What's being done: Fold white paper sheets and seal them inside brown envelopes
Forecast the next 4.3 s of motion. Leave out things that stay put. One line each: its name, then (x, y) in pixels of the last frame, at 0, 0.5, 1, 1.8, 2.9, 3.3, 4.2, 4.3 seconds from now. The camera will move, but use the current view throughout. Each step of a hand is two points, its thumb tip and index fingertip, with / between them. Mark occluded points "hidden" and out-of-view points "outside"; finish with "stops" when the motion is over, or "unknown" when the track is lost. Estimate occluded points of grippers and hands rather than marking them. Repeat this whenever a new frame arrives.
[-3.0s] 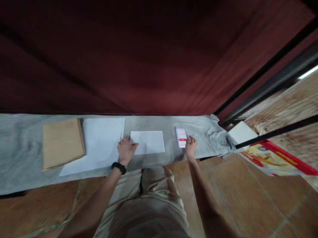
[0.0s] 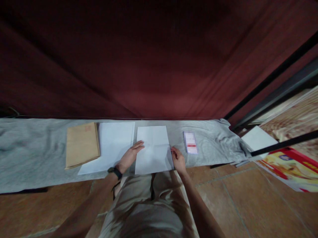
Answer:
left hand: (135, 152)/(146, 148) (135, 157)/(143, 150) (135, 151)/(142, 146) (152, 168)/(154, 157) (158, 170)/(161, 162) (157, 172)/(161, 160) (151, 160)/(152, 151) (150, 160)/(152, 151)
right hand: (173, 153)/(170, 149) (172, 150)/(170, 146) (172, 150)/(169, 145) (172, 151)/(169, 147) (159, 157)/(157, 151) (162, 160)/(163, 150) (152, 150)/(151, 142) (154, 148)/(154, 141)

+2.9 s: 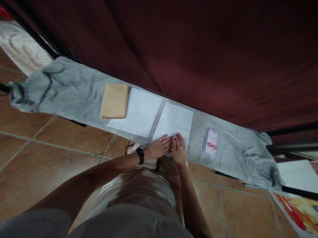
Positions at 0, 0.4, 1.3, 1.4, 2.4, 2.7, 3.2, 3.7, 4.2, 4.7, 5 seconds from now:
left hand: (169, 152)/(174, 146) (168, 153)/(175, 145) (166, 141)/(170, 133) (166, 140)/(170, 132) (165, 140)/(169, 133) (165, 140)/(169, 133) (173, 134)/(176, 128) (177, 119)/(176, 110) (174, 118)/(175, 111) (174, 132)/(174, 123) (170, 132)/(169, 122)
right hand: (175, 142)/(175, 135) (177, 145)/(180, 137) (171, 132)/(172, 124) (173, 131)/(175, 124) (185, 115)/(190, 110) (181, 122)/(186, 116) (178, 134)/(181, 126) (178, 134)/(181, 126) (177, 134)/(181, 126) (178, 134)/(182, 126) (179, 134)/(184, 127)

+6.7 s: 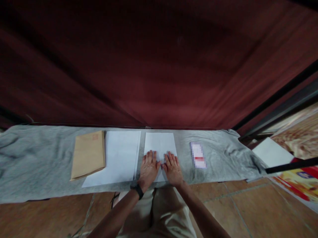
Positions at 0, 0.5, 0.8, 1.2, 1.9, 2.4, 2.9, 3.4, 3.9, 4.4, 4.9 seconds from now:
creased white paper sheet: (161, 155) (161, 155) (161, 155) (161, 155) (161, 155) (161, 166) (162, 165) (161, 160) (162, 153) (161, 150) (161, 154)
left hand: (159, 162)/(156, 152) (159, 148)/(156, 141) (157, 159)/(156, 150) (156, 183)/(158, 171) (148, 179)/(156, 172) (141, 192)/(151, 185) (137, 186)/(152, 181) (145, 175)/(148, 174) (147, 162)/(143, 167) (150, 156)/(148, 158) (150, 169)/(151, 168)
right hand: (164, 165)/(165, 155) (165, 165)/(165, 155) (164, 165)/(166, 155) (169, 169)/(169, 159) (176, 181)/(174, 170) (182, 181)/(172, 177) (180, 177)/(172, 174) (178, 173)/(175, 173) (177, 162)/(176, 165) (177, 155)/(176, 160) (175, 167)/(172, 165)

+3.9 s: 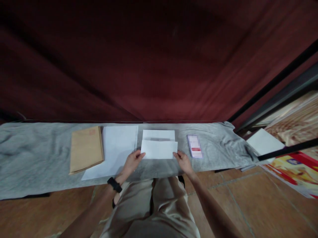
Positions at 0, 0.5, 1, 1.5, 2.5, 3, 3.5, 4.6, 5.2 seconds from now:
left hand: (145, 154)/(141, 159) (147, 149)/(146, 151) (148, 161)/(149, 160) (147, 147)/(145, 151) (146, 145)/(144, 146) (147, 145)/(144, 145) (147, 144)/(145, 144) (157, 148)/(156, 140) (156, 148)/(156, 140)
right hand: (174, 153)/(173, 157) (174, 147)/(173, 152) (172, 158)/(169, 156) (173, 148)/(172, 151) (173, 145)/(174, 146) (174, 145)/(175, 142) (157, 147)/(159, 140) (165, 149)/(166, 142) (159, 143)/(158, 137)

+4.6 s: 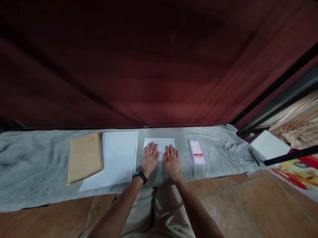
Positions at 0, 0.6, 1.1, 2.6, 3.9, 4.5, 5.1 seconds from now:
left hand: (158, 154)/(156, 145) (156, 154)/(156, 145) (162, 147)/(160, 140) (157, 159)/(155, 150) (157, 160)/(155, 150) (157, 159)/(155, 150) (140, 159)/(141, 150)
right hand: (166, 155)/(167, 147) (159, 149)/(158, 143) (165, 148)/(168, 140) (162, 159)/(162, 151) (174, 153)/(176, 147) (174, 150)/(173, 152) (171, 157)/(167, 155)

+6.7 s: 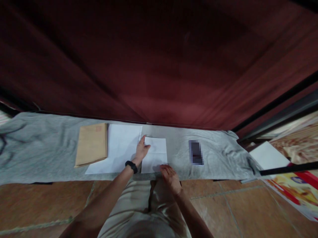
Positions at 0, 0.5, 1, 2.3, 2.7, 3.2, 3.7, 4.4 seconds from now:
left hand: (149, 146)/(146, 137) (169, 155)/(170, 148) (158, 150)/(158, 142) (149, 170)/(155, 163) stops
right hand: (164, 173)/(159, 171) (164, 174)/(158, 166) (163, 173)/(156, 165) (159, 160)/(156, 152) (161, 147)/(160, 140) (149, 154)/(146, 147) (155, 152)/(155, 144) (162, 173)/(159, 164)

